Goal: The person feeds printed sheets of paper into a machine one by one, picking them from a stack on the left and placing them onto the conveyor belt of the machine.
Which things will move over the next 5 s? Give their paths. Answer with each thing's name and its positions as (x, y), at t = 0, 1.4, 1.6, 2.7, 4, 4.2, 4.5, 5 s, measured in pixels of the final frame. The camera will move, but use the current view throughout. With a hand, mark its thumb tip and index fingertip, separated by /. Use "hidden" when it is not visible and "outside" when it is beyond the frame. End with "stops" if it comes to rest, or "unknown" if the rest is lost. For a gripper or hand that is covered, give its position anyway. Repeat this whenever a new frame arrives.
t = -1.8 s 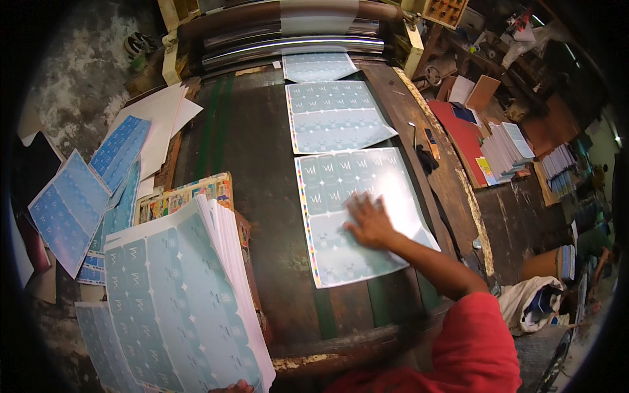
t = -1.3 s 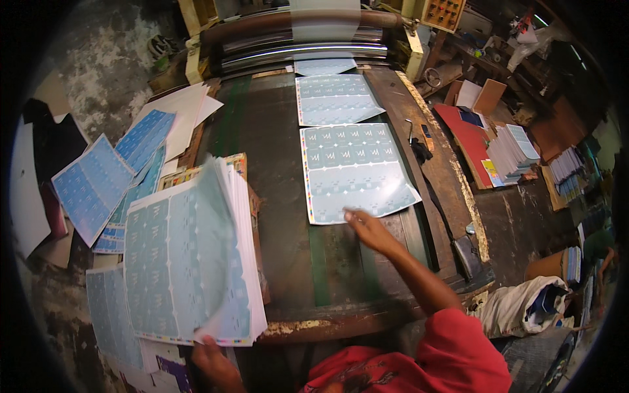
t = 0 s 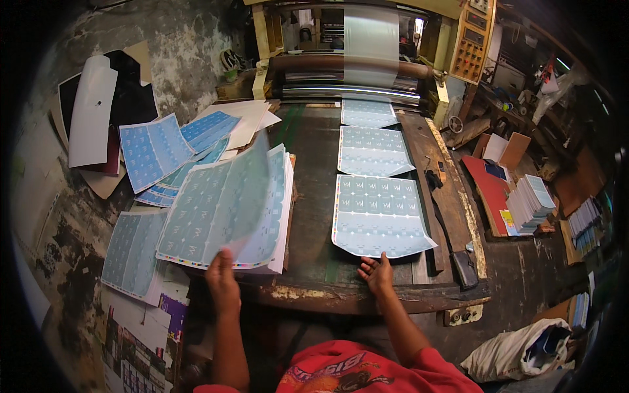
light blue printed sheet: (378, 216) (383, 119) stops
light blue printed sheet: (216, 208) (370, 247) (368, 239) (388, 153) stops
light blue printed sheet: hidden (226, 213) (228, 214) (386, 281) (382, 228) (381, 225) (380, 213) (382, 145)
light blue printed sheet: hidden hidden hidden (232, 209) (232, 209) (231, 209) (232, 210) (340, 226)
left hand: (232, 253)/(241, 251) (258, 253)/(260, 248) (257, 257)/(263, 253) (267, 258)/(263, 245) (256, 250)/(254, 238) (257, 249)/(255, 239) (246, 248)/(251, 244) (316, 311)/(317, 299)
right hand: (384, 252)/(366, 256) (393, 290)/(376, 296) (392, 286)/(379, 286) (382, 339)/(371, 342) (337, 258)/(344, 239) (349, 243)/(352, 227) (386, 232)/(396, 220) (379, 278)/(363, 273)

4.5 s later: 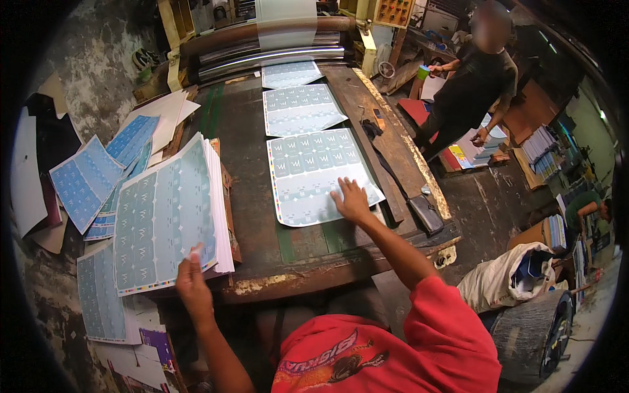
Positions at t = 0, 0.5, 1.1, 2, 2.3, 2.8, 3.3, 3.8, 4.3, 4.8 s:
light blue printed sheet: (320, 177) (296, 72) stops
light blue printed sheet: (164, 221) (275, 207) (336, 233) (320, 151) (320, 151) (320, 151) (311, 136) (310, 118) (284, 76) (284, 76)
light blue printed sheet: hidden hidden (162, 223) (251, 199) (318, 228) (344, 253) (337, 236) (330, 204) (323, 182) (302, 84)
left hand: (189, 257)/(194, 250) (278, 306)/(276, 292) (218, 267)/(208, 255) (236, 286)/(242, 286) (255, 285)/(241, 267) (284, 225)/(266, 205) (278, 150)/(271, 159) (271, 107)/(261, 105) (214, 232)/(189, 188) (186, 272)/(189, 258)
right hand: (334, 194)/(342, 179) (336, 250)/(318, 247) (348, 273)/(335, 279) (329, 251)/(313, 243) (342, 268)/(334, 268) (356, 296)/(347, 301) (350, 284)/(340, 289) (350, 243)/(332, 255) (344, 210)/(327, 221) (336, 198)/(329, 199)

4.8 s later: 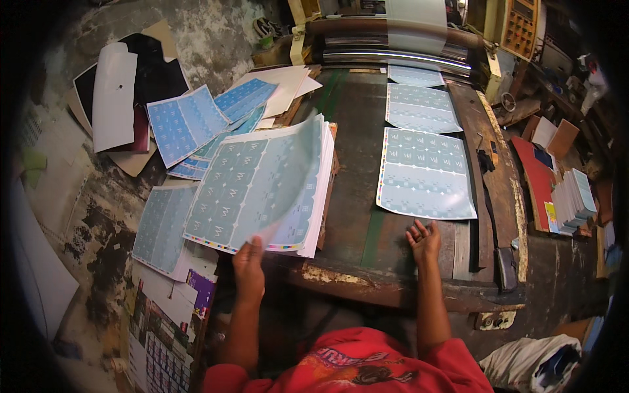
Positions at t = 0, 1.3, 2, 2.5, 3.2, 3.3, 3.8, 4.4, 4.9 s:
light blue printed sheet: (254, 187) (424, 207) (426, 119) stops
light blue printed sheet: hidden (276, 189) (415, 288) (428, 263) (430, 149) stops
light blue printed sheet: hidden hidden (258, 191) (258, 191) (290, 191) (287, 190) (274, 194) (301, 203) (420, 257)
left hand: (267, 244)/(275, 232) (290, 245)/(299, 244) (303, 249)/(298, 229) (297, 247)/(296, 233) (275, 237)/(274, 226) (275, 240)/(272, 227) (276, 245)/(279, 236) (313, 271)/(318, 265) (321, 279)/(312, 255)
right hand: (433, 221)/(426, 219) (431, 254)/(412, 255) (406, 334)/(394, 334) (423, 307)/(405, 306) (403, 304)/(397, 292) (403, 302)/(390, 295) (410, 301)/(389, 293) (403, 288)/(389, 279) (401, 302)/(390, 302)

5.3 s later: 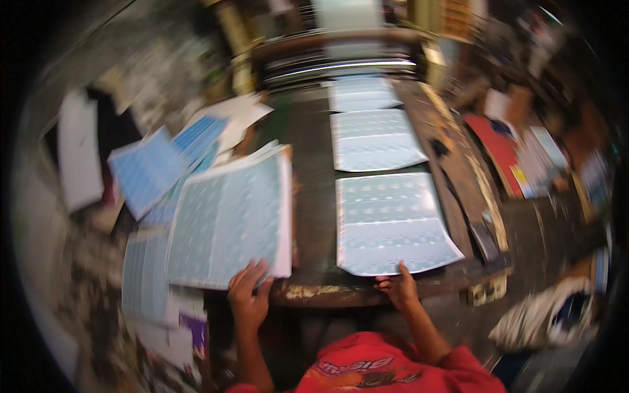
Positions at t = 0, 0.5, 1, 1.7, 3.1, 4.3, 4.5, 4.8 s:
light blue printed sheet: (391, 222) (365, 90) stops
light blue printed sheet: (224, 224) (288, 232) (393, 273) (388, 239) (378, 132) stops
light blue printed sheet: hidden (198, 252) (198, 252) (252, 211) (348, 231) (396, 226) (395, 214) (440, 156)
left hand: (272, 278)/(267, 267) (299, 295)/(300, 283) (270, 265)/(262, 250) (242, 260)/(243, 251) (341, 317)/(346, 307) (351, 136)/(338, 112) (295, 260)/(263, 210) (247, 272)/(248, 266)
right hand: (404, 262)/(383, 271) (409, 246)/(388, 245) (397, 322)/(387, 323) (404, 298)/(399, 292) (426, 280)/(415, 275) (412, 282)/(390, 289) (406, 278)/(391, 281) (405, 278)/(391, 280)

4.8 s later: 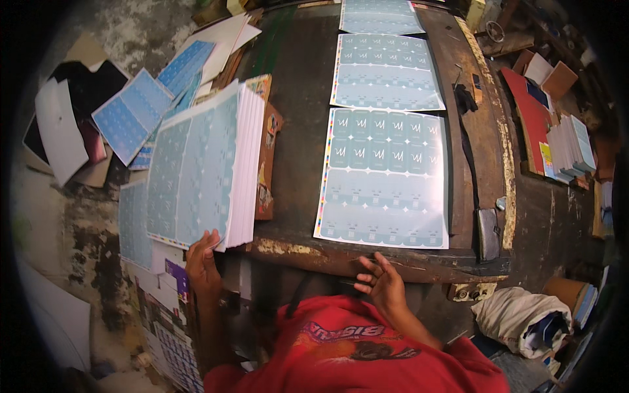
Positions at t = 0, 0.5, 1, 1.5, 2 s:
light blue printed sheet: (192, 172) (337, 178) (340, 251) (368, 249) (353, 228)
left hand: (210, 250)/(214, 237) (283, 270)/(262, 257) (291, 289)/(284, 272) (308, 270)/(295, 262) (389, 207)/(361, 223)
right hand: (385, 259)/(374, 252) (359, 241)/(351, 252) (533, 250)/(519, 252) (426, 243)/(405, 228) (423, 194)/(403, 182)

